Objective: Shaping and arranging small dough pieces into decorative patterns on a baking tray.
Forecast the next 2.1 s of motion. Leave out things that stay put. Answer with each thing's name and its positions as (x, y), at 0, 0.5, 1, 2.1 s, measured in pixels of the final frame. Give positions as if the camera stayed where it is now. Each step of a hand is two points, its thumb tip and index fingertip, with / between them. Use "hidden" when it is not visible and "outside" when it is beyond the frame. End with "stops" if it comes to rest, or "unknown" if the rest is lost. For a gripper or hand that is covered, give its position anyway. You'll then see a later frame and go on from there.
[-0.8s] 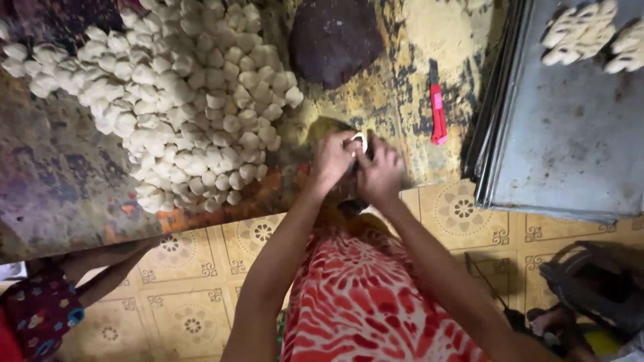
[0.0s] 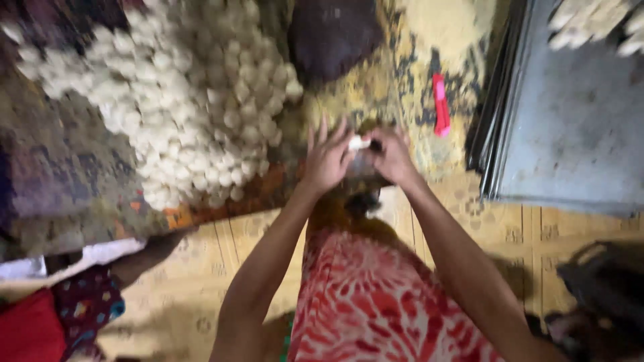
elongated white dough piece: (358, 144) (356, 145) (349, 149) (339, 108)
left hand: (353, 154)/(355, 131) (358, 151)/(355, 135) (354, 155)/(353, 142) (343, 141)/(341, 129)
right hand: (360, 150)/(364, 140) (364, 148)/(362, 139) (352, 156)/(351, 144) (370, 67)/(368, 72)

